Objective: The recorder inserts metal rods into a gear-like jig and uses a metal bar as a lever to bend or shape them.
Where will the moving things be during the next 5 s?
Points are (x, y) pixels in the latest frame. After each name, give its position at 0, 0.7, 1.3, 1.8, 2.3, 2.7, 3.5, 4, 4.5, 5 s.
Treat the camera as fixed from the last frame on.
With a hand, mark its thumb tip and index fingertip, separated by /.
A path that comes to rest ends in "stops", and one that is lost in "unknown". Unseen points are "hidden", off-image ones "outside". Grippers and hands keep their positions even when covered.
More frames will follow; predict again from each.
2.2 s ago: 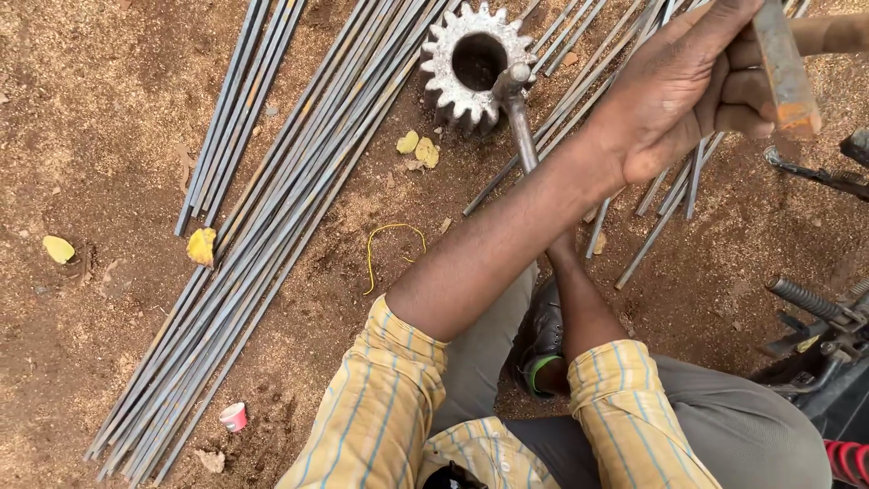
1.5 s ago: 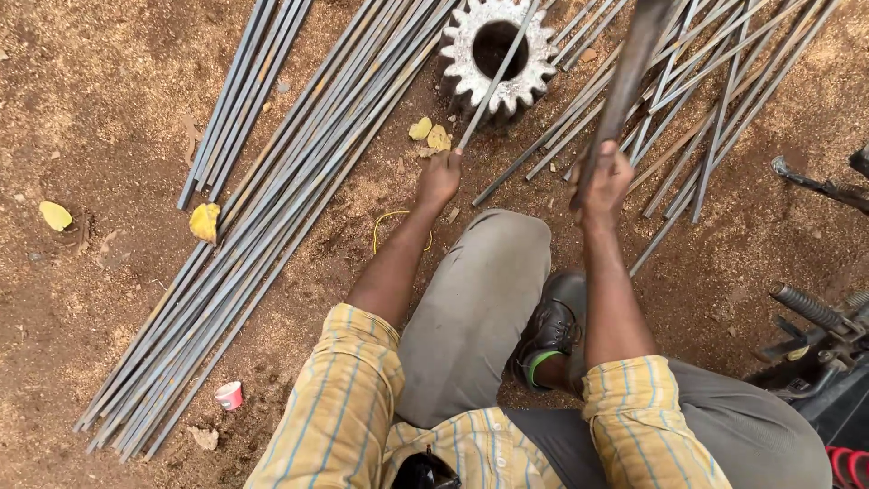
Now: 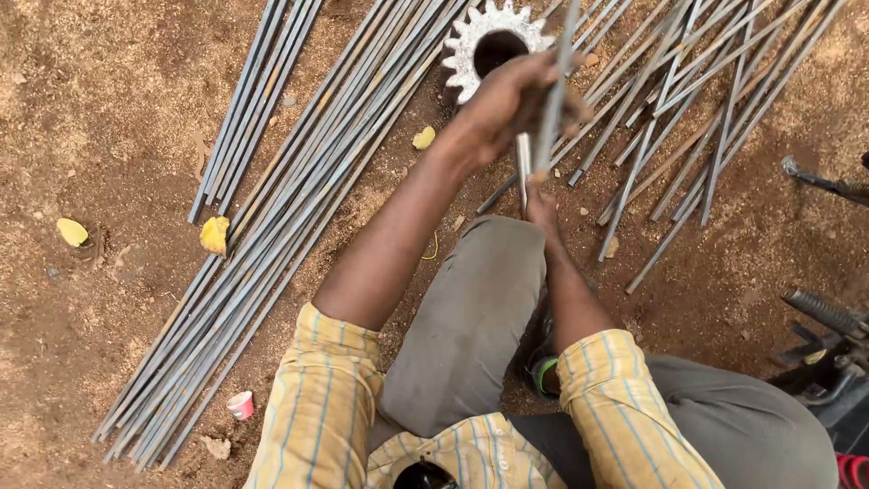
metal-handled hammer: (524, 156) (512, 113) (567, 90) (672, 29) (557, 109) (536, 82) (539, 102) (557, 124) (641, 69) (640, 60)
long square steel rod: (558, 82) (851, 34) (489, 74) (462, 124) (464, 125) (715, 92) (804, 105) (506, 126) (480, 146) (470, 156)
left hand: (554, 69)/(578, 61) outside/(804, 13) (458, 154)/(464, 170) (412, 241)/(410, 248) (447, 190)/(445, 201) (672, 66)/(718, 12) (705, 7)/(787, 43) (507, 118)/(517, 128) (450, 207)/(455, 221) (445, 205)/(452, 220)
right hand: (534, 182)/(520, 202) (510, 188)/(530, 176) (573, 155)/(550, 175) (611, 105)/(598, 89) (560, 169)/(562, 187) (544, 180)/(557, 191) (537, 185)/(552, 208) (574, 175)/(555, 197) (611, 127)/(588, 118) (615, 107)/(591, 121)

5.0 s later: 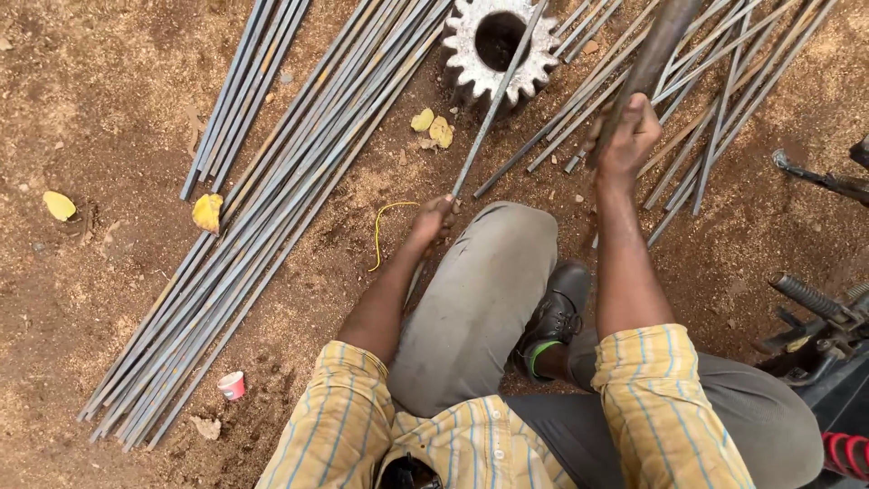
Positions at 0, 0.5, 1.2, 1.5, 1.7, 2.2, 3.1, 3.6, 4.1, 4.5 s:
metal-handled hammer: (656, 52) (559, 112) (545, 114) (546, 113) (545, 116) (542, 112) (557, 114) (651, 41) (548, 99) (530, 117)
long square steel rod: (475, 147) (467, 159) (845, 124) (848, 124) (842, 122) (838, 116) (457, 129) (434, 170) (430, 166) (453, 188)
left hand: (449, 195)/(456, 211) (459, 180)/(463, 195) (763, 45)/(800, 36) (762, 34)/(797, 48) (768, 27)/(809, 46) (785, 20)/(805, 58) (393, 251)/(394, 242) (342, 354)/(338, 338) (354, 333)/(344, 316) (474, 149)/(481, 154)
right hand: (630, 99)/(603, 113) (566, 174)/(557, 193) (555, 181)/(559, 192) (556, 181)/(559, 190) (554, 181)/(557, 189) (553, 178)/(556, 183) (572, 162)/(550, 182) (622, 99)/(595, 103) (555, 161)/(552, 172) (544, 171)/(548, 187)

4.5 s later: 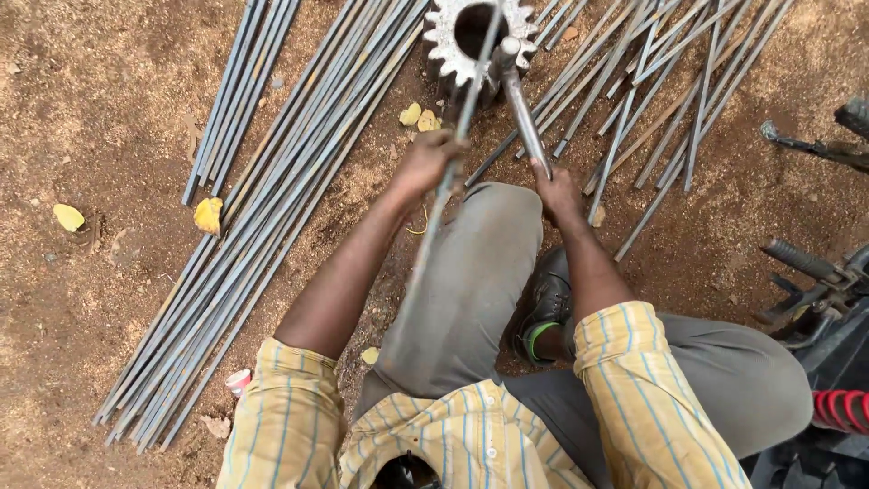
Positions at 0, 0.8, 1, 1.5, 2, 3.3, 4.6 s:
metal-handled hammer: (523, 113) (524, 100) (526, 101) (524, 96) (560, 98) (521, 105) (508, 106)
long square steel rod: (445, 183) (785, 89) (780, 95) (765, 100) (446, 160) (427, 150) hidden
left hand: (464, 145)/(472, 150) outside/(724, 13) outside/(731, 22) outside/(730, 14) (435, 186)/(436, 186) (341, 330)/(330, 315) outside
right hand: (539, 165)/(544, 182) (541, 169)/(544, 183) (544, 165)/(544, 182) (541, 158)/(541, 175) (570, 148)/(551, 170) (530, 157)/(534, 179) (521, 153)/(526, 174)

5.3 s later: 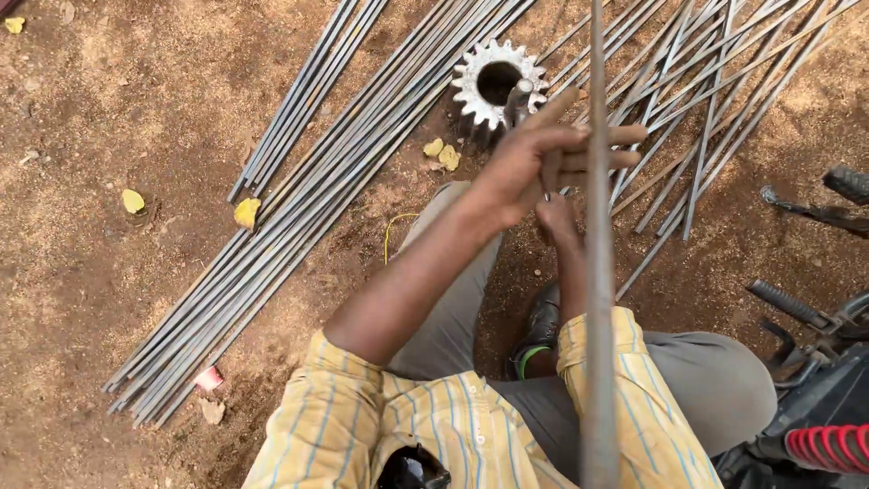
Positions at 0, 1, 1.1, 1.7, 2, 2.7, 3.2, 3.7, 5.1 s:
metal-handled hammer: (520, 109) (537, 134) (537, 130) (530, 127) (548, 153) (558, 144) (646, 100) (627, 104) (656, 73)
long square steel rod: (597, 177) (714, 142) (718, 141) (701, 135) (575, 168) (452, 206) (417, 239) (416, 259) (420, 234)
left hand: (583, 123)/(586, 69) (665, 66)/(722, 92) (673, 64)/(730, 67) (651, 49)/(724, 54) (570, 68)/(599, 100) (387, 296)/(384, 316) (316, 373)/(313, 387) (304, 404)/(299, 411) (292, 408)/(290, 431)
right hand: (533, 188)/(535, 204) (543, 179)/(547, 187) (543, 178)/(548, 190) (552, 183)/(553, 201) (552, 183)/(552, 203) (571, 185)/(557, 204) (622, 136)/(605, 125) (620, 133)/(605, 136) (668, 73)/(642, 75)

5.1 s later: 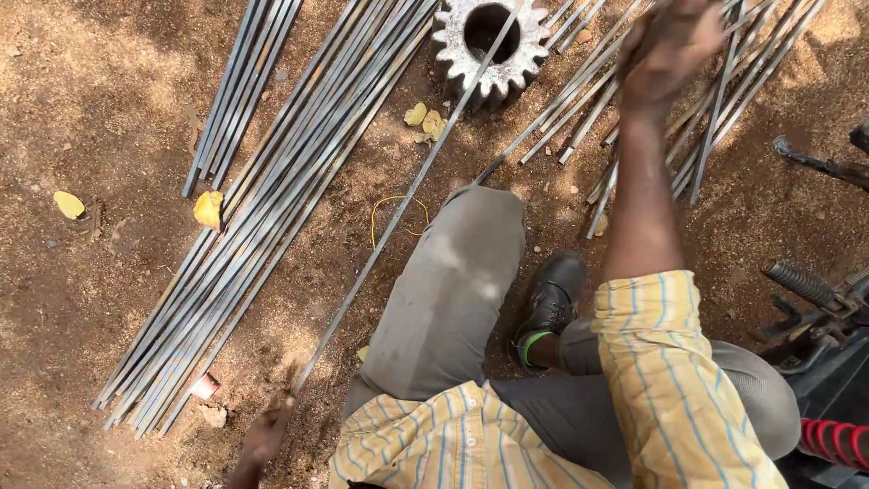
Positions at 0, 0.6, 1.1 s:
metal-handled hammer: (668, 20) (604, 25) (557, 78)
long square steel rod: (403, 206) (404, 201) (410, 181)
left hand: (290, 399)/(291, 420) (290, 394)/(292, 426) (311, 354)/(307, 377)
right hand: (685, 22)/(649, 23) outside (557, 134)/(555, 149)

